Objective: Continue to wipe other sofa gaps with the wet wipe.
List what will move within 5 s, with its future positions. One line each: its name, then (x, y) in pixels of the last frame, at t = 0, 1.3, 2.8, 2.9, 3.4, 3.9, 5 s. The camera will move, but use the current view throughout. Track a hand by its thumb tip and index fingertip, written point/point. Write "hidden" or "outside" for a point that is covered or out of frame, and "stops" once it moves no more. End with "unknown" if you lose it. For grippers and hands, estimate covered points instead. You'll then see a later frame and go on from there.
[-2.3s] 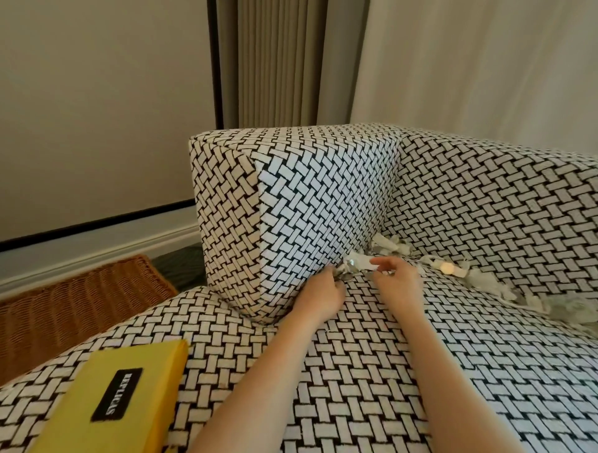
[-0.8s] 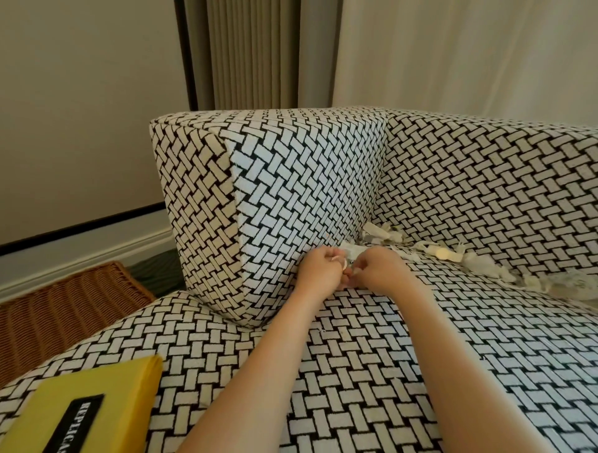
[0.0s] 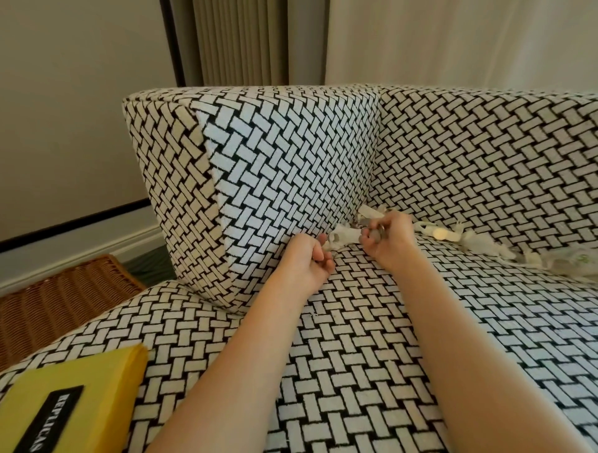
yellow pouch with black label: (65, 411) (65, 411) (65, 411) (79, 446) (86, 387) (129, 349) (162, 348)
small handful of silver coins: (376, 231) hidden (176, 352) (168, 358) (165, 312) hidden hidden
left hand: (322, 266)/(328, 241) (318, 268)/(321, 253) (139, 388)/(101, 332) (150, 395)/(112, 322) (148, 317)/(160, 299) (154, 286)/(172, 284) (281, 299)/(299, 268)
right hand: (377, 223)/(373, 218) (342, 248)/(343, 250) (164, 312)/(137, 310) (148, 321)/(127, 317) (142, 273)/(152, 262) (142, 232)/(168, 261) (331, 298)/(329, 269)

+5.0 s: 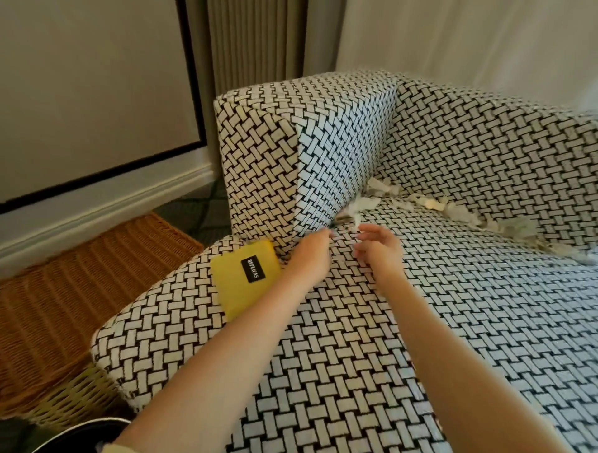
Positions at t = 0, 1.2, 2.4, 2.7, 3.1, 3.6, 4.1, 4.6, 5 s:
wad of white tissue and wrappers: (359, 207) (367, 197) (357, 212) (378, 202) (383, 215) (382, 190) (375, 197) (359, 210) (364, 210)
left hand: (324, 249)/(334, 228) (345, 223)/(341, 214) (367, 203)/(373, 197) (365, 185)/(365, 189) (366, 188)/(380, 187) (374, 199)/(386, 196) (385, 221)/(383, 209) (386, 223)/(345, 205) (396, 221)/(356, 201)
right hand: (358, 249)/(357, 229) (352, 217)/(340, 200) (358, 219)/(352, 202) (378, 203)/(372, 187) (384, 204)/(384, 207) (377, 185)/(379, 183) (379, 198)/(384, 197) (363, 206)/(370, 192) (371, 224)/(374, 204)

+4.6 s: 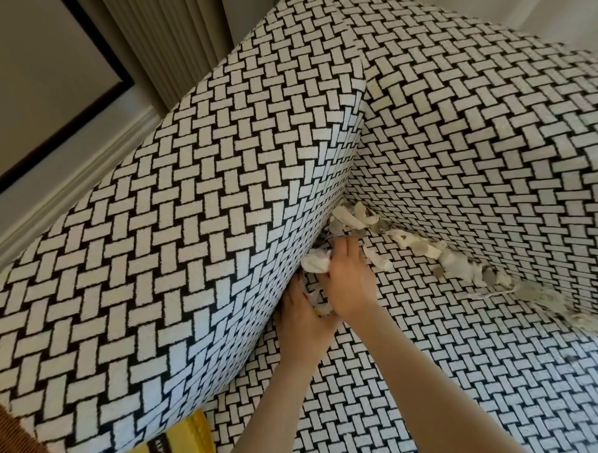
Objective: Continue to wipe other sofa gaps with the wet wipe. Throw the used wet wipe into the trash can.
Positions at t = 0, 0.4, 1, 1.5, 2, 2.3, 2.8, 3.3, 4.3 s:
wad of white tissue and wrappers: (318, 265) (325, 267) (359, 278) (358, 284) (343, 343) (319, 395) outside outside outside
left hand: (348, 305)/(297, 264) (358, 319)/(310, 264) (354, 305)/(346, 263) (340, 295)/(327, 270) (340, 304)/(346, 306) (325, 336)/(342, 341) (251, 422)/(265, 422) outside outside
right hand: (322, 267)/(334, 235) (333, 287)/(338, 257) (352, 263)/(355, 267) (344, 271)/(342, 284) (367, 290)/(341, 313) (336, 325)/(329, 333) (249, 429)/outside outside outside

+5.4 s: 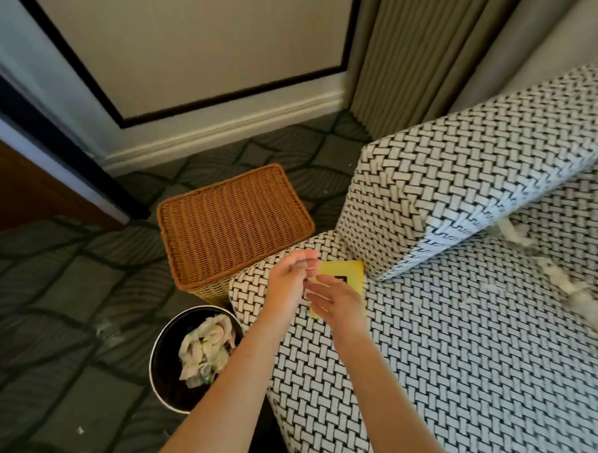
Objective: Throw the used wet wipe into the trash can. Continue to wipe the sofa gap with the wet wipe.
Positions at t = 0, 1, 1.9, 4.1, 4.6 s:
left hand: (302, 266)/(322, 256) (488, 252)/(493, 240) (480, 263)/(476, 233) (463, 263)/(446, 251) (485, 258)/(473, 243)
right hand: (323, 287)/(313, 279) (512, 284)/(516, 270) (479, 234)/(484, 226) (464, 238)/(464, 238) (465, 243)/(463, 237)

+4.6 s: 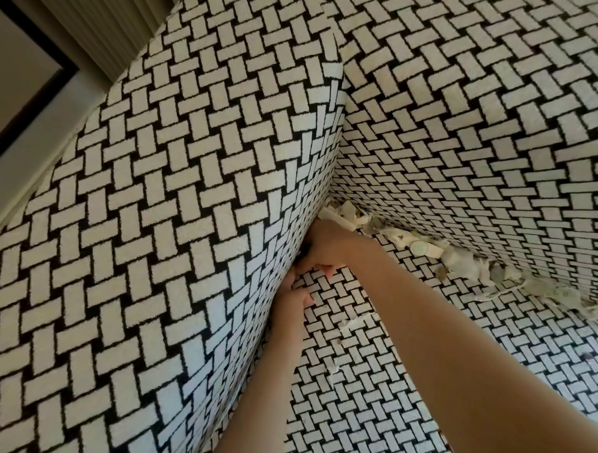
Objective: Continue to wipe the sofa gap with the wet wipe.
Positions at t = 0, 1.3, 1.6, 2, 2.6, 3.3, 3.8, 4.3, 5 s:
small handful of silver coins: hidden hidden hidden hidden (309, 289) (315, 283) hidden hidden (293, 321)
left hand: (319, 299)/(309, 260) (324, 282)/(315, 262) (306, 287)/(316, 283) (292, 285)/(295, 287) (313, 272)/(322, 268) (312, 262)/(327, 269) (307, 314)/(307, 328) (300, 305)/(295, 310) (295, 294)/(312, 293)
right hand: (299, 270)/(299, 253) (315, 250)/(315, 239) (305, 245)/(313, 231) (307, 238)/(316, 215) (322, 246)/(317, 244) (306, 267)/(296, 260) (287, 282)/(301, 260) (288, 267)/(302, 265) (296, 266)/(301, 253)

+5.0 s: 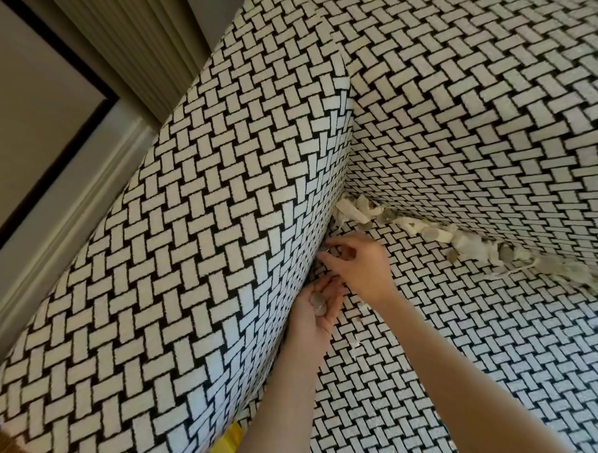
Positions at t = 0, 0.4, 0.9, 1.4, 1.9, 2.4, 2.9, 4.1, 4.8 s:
small handful of silver coins: (318, 302) (333, 273) (331, 277) (330, 276) (341, 261) (344, 260) (346, 259) (359, 253) (356, 251)
left hand: (318, 278)/(333, 276) (331, 254)/(342, 255) (336, 259)/(336, 263) (334, 258)/(338, 263) (341, 240)/(356, 240) (344, 238)/(357, 245) (344, 238)/(364, 238) (360, 234)/(371, 240) (356, 235)/(369, 240)
right hand: (318, 252)/(322, 242) (334, 240)/(330, 218) (331, 226)/(333, 218) (347, 226)/(342, 209) (343, 252)/(344, 248) (396, 220)/(394, 213) (383, 215)/(378, 236) (371, 220)/(375, 217) (370, 217)/(370, 217)

